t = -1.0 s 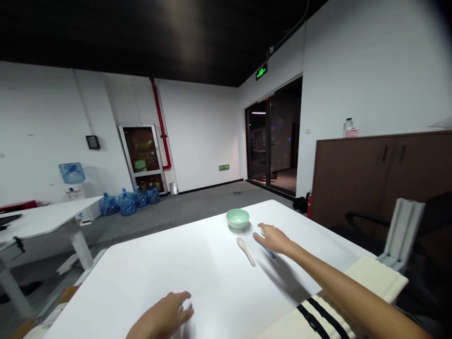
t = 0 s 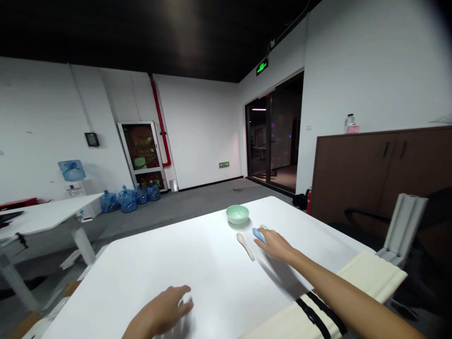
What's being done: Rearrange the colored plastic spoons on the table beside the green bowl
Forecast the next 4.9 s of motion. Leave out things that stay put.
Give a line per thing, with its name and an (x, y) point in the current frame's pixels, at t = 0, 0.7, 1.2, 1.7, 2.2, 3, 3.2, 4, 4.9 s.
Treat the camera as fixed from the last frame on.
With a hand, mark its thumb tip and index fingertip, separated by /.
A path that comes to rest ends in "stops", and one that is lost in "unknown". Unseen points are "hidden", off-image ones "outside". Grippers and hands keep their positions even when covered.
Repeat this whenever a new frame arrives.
beige plastic spoon: (245, 246) (245, 246) (245, 246) (245, 245) (244, 245) (242, 243) (241, 241) (240, 240) (241, 217)

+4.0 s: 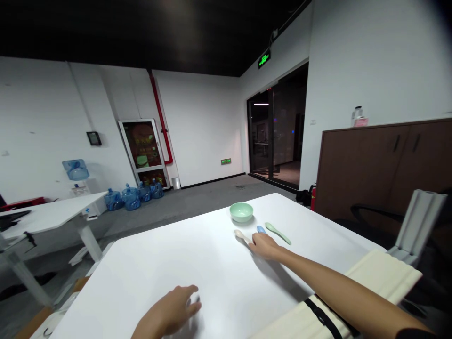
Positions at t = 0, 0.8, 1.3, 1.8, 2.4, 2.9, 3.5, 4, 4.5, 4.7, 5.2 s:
beige plastic spoon: (244, 238) (245, 214) (241, 211) (241, 215) (243, 215) stops
left hand: (198, 303)/(197, 291) (196, 303)/(196, 290) (195, 301)/(196, 289) (197, 296)/(197, 287) (197, 297)/(196, 285) (196, 300)/(195, 285) (198, 300)/(198, 284) (200, 301)/(199, 286) (200, 301)/(200, 286) (200, 300)/(199, 284) (198, 294)/(198, 278)
right hand: (249, 244)/(256, 247) (250, 219)/(254, 223) (245, 213)/(248, 215) (241, 213)/(246, 215) (247, 213)/(250, 214) (256, 236)/(256, 227) (259, 235)/(259, 226) (259, 233)/(260, 225) (262, 231)/(262, 225) (262, 232)/(262, 226) (247, 211)/(250, 210)

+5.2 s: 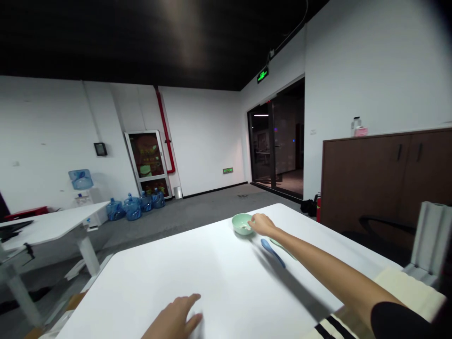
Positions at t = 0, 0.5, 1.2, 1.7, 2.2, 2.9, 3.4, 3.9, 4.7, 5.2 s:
beige plastic spoon: (246, 228) (244, 227) (257, 234) (265, 252) (266, 256) stops
blue plastic spoon: (273, 251) (273, 251) (273, 251) (273, 251) (273, 251) (271, 248) (271, 248) (248, 252) (249, 257) (251, 261)
left hand: (199, 316)/(199, 298) (200, 310)/(200, 295) (194, 295)/(194, 281) (198, 300)/(197, 284) (199, 302)/(198, 287) stops
right hand: (250, 222)/(253, 222) (243, 227)/(249, 224) (262, 240)/(267, 246) (269, 258)/(271, 259) (270, 263)/(271, 262) (272, 253)/(274, 254) (279, 256)/(277, 255) (256, 261)/(258, 262) (255, 268)/(256, 262) (259, 250)/(264, 253)

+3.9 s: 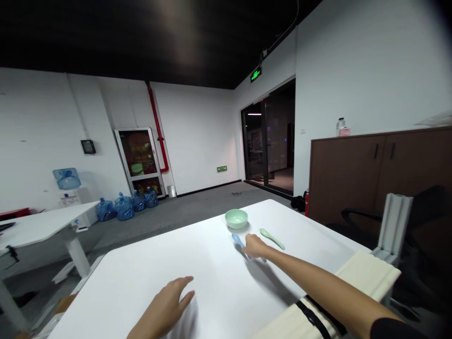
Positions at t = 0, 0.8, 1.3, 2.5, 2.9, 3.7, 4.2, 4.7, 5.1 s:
beige plastic spoon: (255, 242) (255, 242) (255, 242) (255, 243) (255, 243) (254, 243) (249, 237) (238, 217) (237, 219)
blue plastic spoon: (239, 243) (241, 249) (243, 253) stops
right hand: (247, 252)/(249, 253) (246, 258)/(247, 253) (250, 242)/(255, 245) (267, 259)/(261, 250) (268, 258)/(261, 250) (264, 254)/(260, 247) (255, 242)/(257, 241) (244, 217)/(247, 219) (240, 218)/(243, 219)

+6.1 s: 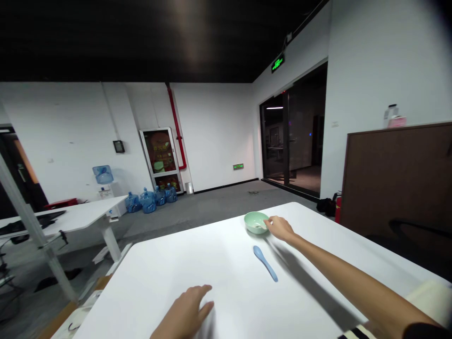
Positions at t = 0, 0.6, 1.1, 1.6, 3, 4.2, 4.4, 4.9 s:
beige plastic spoon: (261, 226) (262, 227) hidden hidden (305, 243) (298, 237) stops
green plastic spoon: (301, 248) (301, 248) (301, 248) (301, 248) (301, 248) (291, 249) stops
right hand: (265, 221)/(269, 224) (273, 245)/(274, 240) (259, 223)/(263, 222) unknown

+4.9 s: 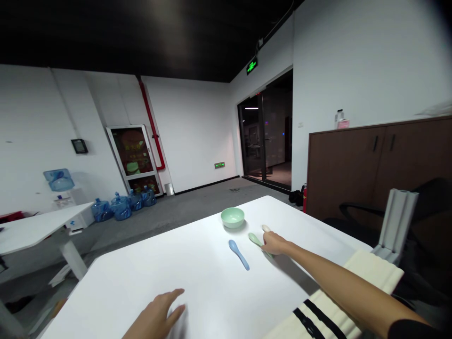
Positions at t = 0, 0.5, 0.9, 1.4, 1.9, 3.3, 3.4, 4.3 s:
beige plastic spoon: (266, 228) (266, 228) (266, 228) (266, 228) (266, 228) (272, 234) (272, 234) (234, 216)
right hand: (264, 249)/(268, 249) (262, 244)/(268, 246) (265, 240)/(266, 236) (265, 232)/(269, 234) (266, 232)/(270, 233) (281, 241)/(279, 236) (280, 240)/(279, 236) (238, 218)/(240, 217)

